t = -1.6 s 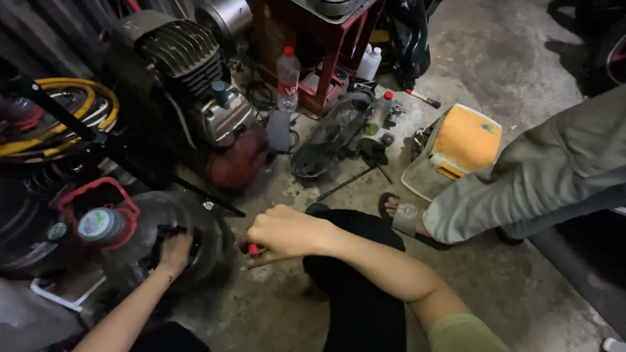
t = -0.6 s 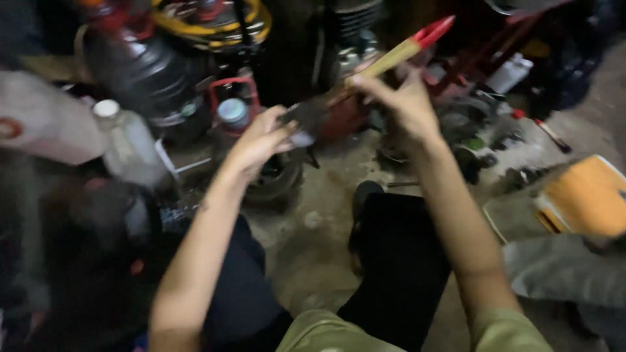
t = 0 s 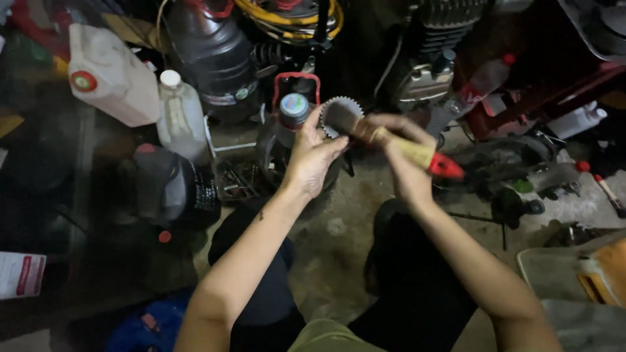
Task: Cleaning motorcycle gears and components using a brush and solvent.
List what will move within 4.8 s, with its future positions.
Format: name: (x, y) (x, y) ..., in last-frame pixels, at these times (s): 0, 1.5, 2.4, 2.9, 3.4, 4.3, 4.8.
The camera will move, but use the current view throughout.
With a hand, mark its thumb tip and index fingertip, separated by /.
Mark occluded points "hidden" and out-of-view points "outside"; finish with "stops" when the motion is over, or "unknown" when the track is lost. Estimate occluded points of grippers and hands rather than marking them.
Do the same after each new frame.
paintbrush with red-tipped wooden handle: (393, 145) (388, 158) (404, 156) (423, 147) (394, 163) (381, 186) (382, 190)
toothed metal sprocket gear: (341, 117) (347, 120) (352, 125) (346, 121) (341, 116) stops
left hand: (348, 139)/(331, 105) (348, 144)/(338, 110) (345, 149)/(332, 120) (345, 140)/(332, 112) (331, 112)/(328, 105) stops
right hand: (373, 135)/(370, 121) (373, 156)/(368, 145) (389, 154)/(384, 141) (406, 134)/(402, 124) (380, 158)/(376, 148) (365, 180)/(357, 167) (364, 189)/(358, 173)

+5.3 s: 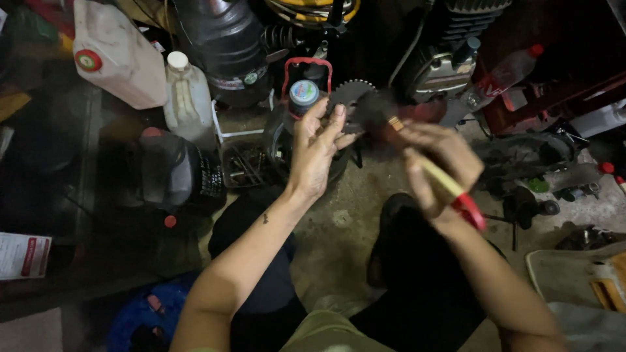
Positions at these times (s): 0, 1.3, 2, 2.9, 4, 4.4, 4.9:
paintbrush with red-tipped wooden handle: (421, 161) (439, 151) (415, 165) (423, 159) (411, 183) (429, 168) (442, 166)
toothed metal sprocket gear: (352, 104) (369, 118) (374, 122) (368, 117) (357, 119) (361, 114) (364, 117)
left hand: (341, 105)/(342, 93) (367, 130)/(358, 106) (370, 143)/(368, 120) (369, 132)/(367, 108) (350, 122)/(364, 107) (353, 119)/(365, 102) (353, 122)/(368, 104)
right hand: (405, 158)/(404, 141) (425, 136)/(421, 121) (397, 162)/(392, 147) (405, 153)/(398, 137) (396, 174)/(391, 161) (416, 159)/(412, 142) (428, 155)/(424, 138)

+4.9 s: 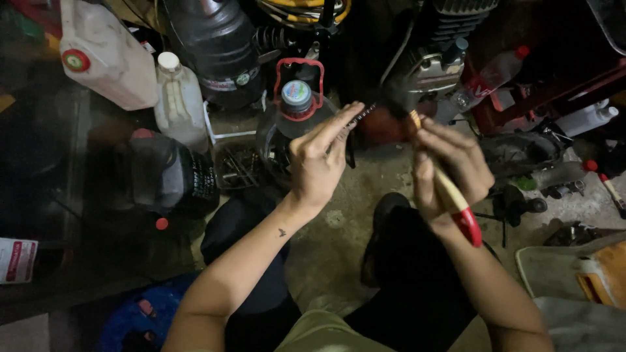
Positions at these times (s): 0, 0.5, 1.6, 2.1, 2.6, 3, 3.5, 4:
paintbrush with red-tipped wooden handle: (434, 164) (433, 160) (436, 187) (444, 165) (453, 161) (428, 156) (441, 151) (405, 174)
toothed metal sprocket gear: (358, 116) (363, 114) (354, 119) (363, 118) (360, 116) (354, 112) (352, 110) (346, 110)
left hand: (347, 121)/(362, 103) (347, 121)/(364, 102) (344, 120)/(364, 110) (348, 118)/(365, 105) (357, 119)/(364, 108) (356, 117)/(353, 105) (338, 105)/(346, 100) (330, 107)/(335, 103)
right hand: (421, 154)/(417, 137) (420, 149)/(416, 133) (424, 185)/(419, 162) (435, 149)/(429, 131) (443, 149)/(441, 126) (414, 147)/(410, 125) (429, 136)/(424, 118) (393, 170)/(383, 150)

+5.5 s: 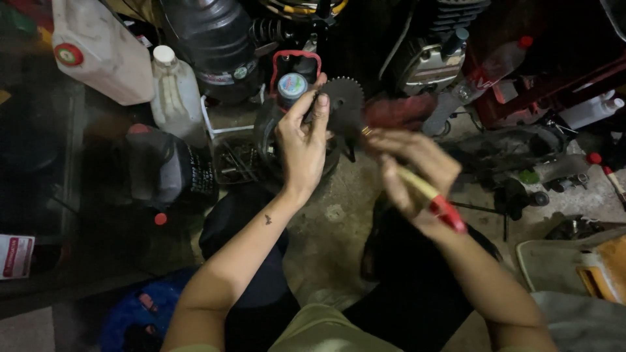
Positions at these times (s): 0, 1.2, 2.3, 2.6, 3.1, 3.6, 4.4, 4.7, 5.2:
paintbrush with red-tipped wooden handle: (399, 169) (415, 167) (391, 167) (365, 199) (380, 186) (392, 171) (371, 188) (348, 214) (361, 198)
toothed metal sprocket gear: (338, 103) (336, 102) (331, 129) (332, 131) (335, 134) (333, 138) (310, 125) (307, 123) (306, 120)
left hand: (326, 96)/(328, 83) (316, 95)/(319, 89) (321, 94)/(345, 99) (315, 90)/(373, 116) (303, 112)/(292, 88) (294, 107)/(291, 92) (260, 91)/(352, 105) (260, 87)/(348, 103) (262, 86)/(337, 101)
right hand: (383, 162)/(372, 146) (402, 158)/(395, 145) (375, 153)/(368, 141) (349, 189)/(342, 179) (377, 174)/(362, 160) (374, 160)/(364, 149) (361, 187)/(353, 168) (334, 220)/(324, 206) (351, 197)/(342, 181)

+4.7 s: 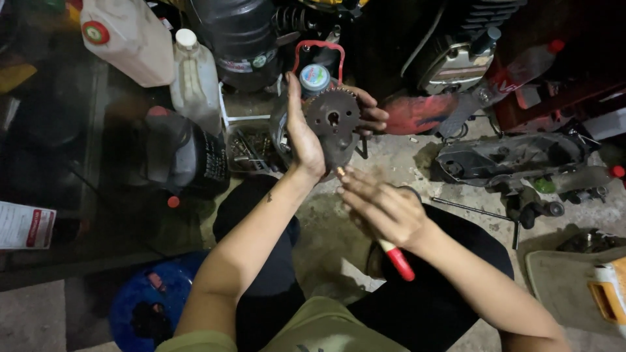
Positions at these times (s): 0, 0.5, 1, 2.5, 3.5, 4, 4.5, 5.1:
paintbrush with red-tipped wooden handle: (368, 210) (382, 195) (399, 190) (386, 207) (404, 189) (406, 184) (386, 189) (402, 176)
toothed metal sprocket gear: (333, 115) (333, 112) (343, 117) (361, 135) (365, 138) (362, 133) (338, 118) (344, 113)
left hand: (289, 76)/(375, 97) (291, 75)/(366, 95) (304, 72)/(375, 97) (319, 83)/(393, 126) (324, 87)/(358, 93) (319, 83)/(388, 133) (299, 92)/(293, 72) (328, 79)/(336, 69)
right hand: (353, 215)/(343, 200) (372, 193)/(363, 177) (380, 183)/(374, 171) (363, 198)/(356, 188) (386, 177)/(377, 167) (389, 173)/(382, 161) (371, 175)/(367, 169) (386, 158)/(383, 152)

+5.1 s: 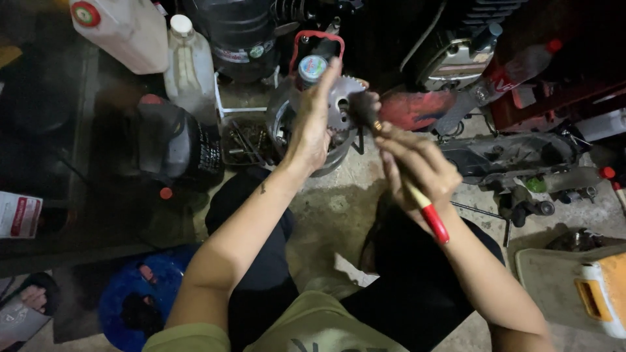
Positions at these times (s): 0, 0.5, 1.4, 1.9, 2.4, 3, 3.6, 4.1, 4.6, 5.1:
paintbrush with red-tipped wooden handle: (401, 170) (391, 185) (391, 184) (382, 195) (378, 199) (399, 183) (411, 186) (449, 164) (467, 145) (466, 151)
toothed metal sprocket gear: (343, 105) (337, 106) (343, 109) (344, 111) (342, 112) (341, 114) (343, 116) (343, 120) (341, 118) (346, 121)
left hand: (329, 68)/(336, 59) (337, 66)/(327, 105) (343, 71)/(334, 110) (341, 69)/(333, 109) (338, 70)/(328, 111) (314, 75)/(323, 119) (354, 69)/(355, 96) (356, 76)/(354, 100) (345, 78)/(349, 83) (350, 85)/(362, 83)
right hand: (385, 152)/(383, 145) (375, 172)/(370, 161) (374, 171)/(370, 161) (365, 186)/(361, 173) (357, 188)/(350, 175) (385, 168)/(385, 161) (395, 180)/(385, 170) (434, 147)/(425, 141) (462, 118)/(448, 119) (455, 129)/(440, 129)

